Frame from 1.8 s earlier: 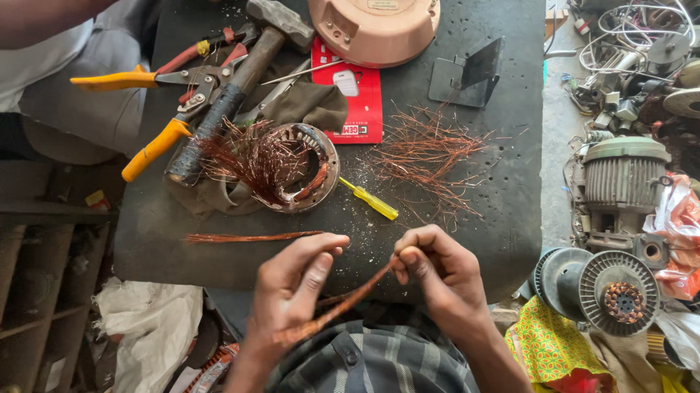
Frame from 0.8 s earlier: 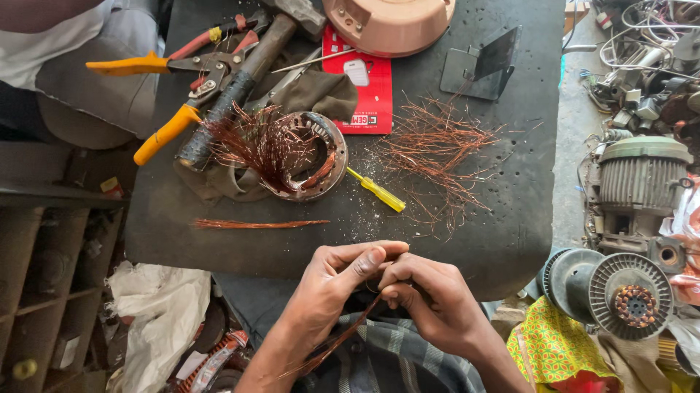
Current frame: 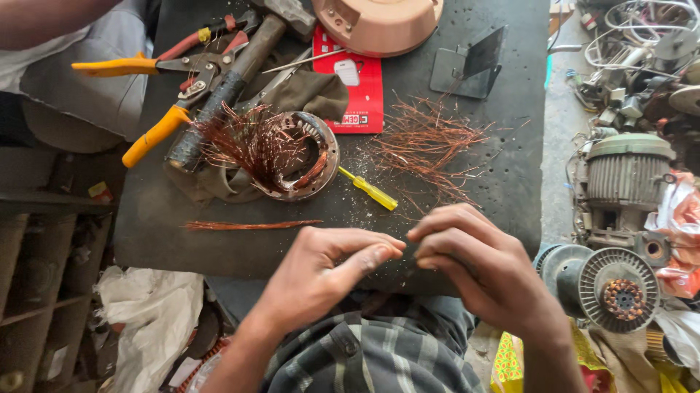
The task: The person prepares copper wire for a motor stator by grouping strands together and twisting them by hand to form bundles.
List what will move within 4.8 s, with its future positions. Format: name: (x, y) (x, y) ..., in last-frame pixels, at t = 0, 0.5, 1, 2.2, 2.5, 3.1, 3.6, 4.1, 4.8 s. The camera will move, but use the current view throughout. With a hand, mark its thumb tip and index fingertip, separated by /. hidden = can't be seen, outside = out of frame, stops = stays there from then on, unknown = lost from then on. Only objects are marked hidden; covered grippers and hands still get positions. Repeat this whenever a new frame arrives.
twisted copper wire bundle: (399, 303) (373, 296) (375, 298) (382, 242) (384, 229) (398, 209) (430, 185) (443, 214) (406, 186)
left hand: (380, 251)/(392, 248) (388, 251)/(404, 259) (392, 258)/(406, 268) (382, 243)/(392, 261) (364, 249)/(365, 242) (377, 236)/(388, 253) (400, 226)/(404, 211) (370, 214)/(382, 209) (393, 220)/(394, 191)
right hand: (427, 266)/(429, 256) (407, 241)/(402, 223) (404, 248)/(399, 244) (398, 224)/(398, 224) (416, 198)/(416, 204) (399, 218)/(383, 216) (447, 166)/(434, 166) (469, 178)/(454, 177) (404, 192)/(395, 190)

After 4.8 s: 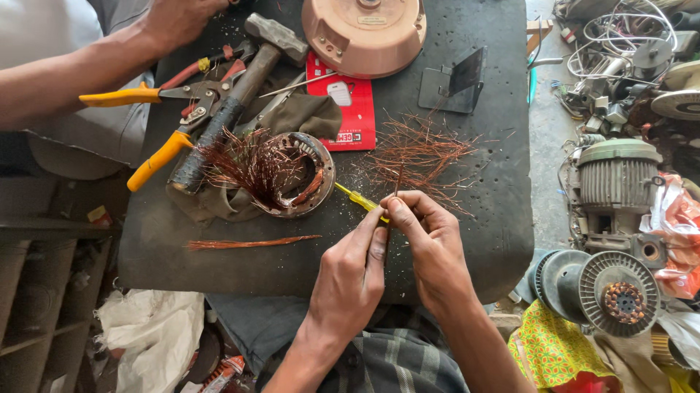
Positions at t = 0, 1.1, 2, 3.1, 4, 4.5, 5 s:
twisted copper wire bundle: (394, 199) (358, 242) (336, 230) (322, 242) (340, 246) stops
pile of loose copper wire strands: (422, 158) (422, 158) (422, 158) (422, 158) (410, 170) stops
left hand: (382, 231)/(383, 203) (349, 228)/(364, 231) (335, 238)/(344, 240) (322, 248)/(328, 255) (340, 252)/(345, 257) stops
right hand: (392, 204)/(384, 202) (375, 269)/(365, 248) (400, 239)/(403, 221) (506, 131)/(503, 115) (462, 194)/(462, 184) (469, 158)/(465, 150) (472, 168)/(468, 138)

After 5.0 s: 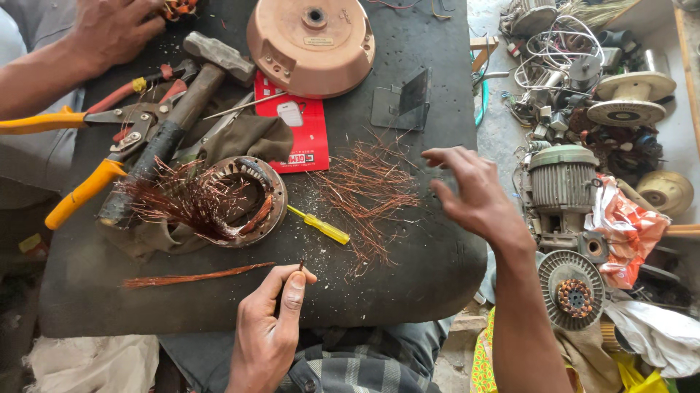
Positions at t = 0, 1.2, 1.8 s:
twisted copper wire bundle: (301, 267) (294, 264) (287, 263)
pile of loose copper wire strands: (369, 190) (349, 193) (364, 200)
left hand: (301, 277)/(307, 281) (291, 273)/(300, 276) (283, 274)/(292, 279)
right hand: (430, 183)/(424, 154) (337, 234)/(370, 143) (385, 189)/(391, 149)

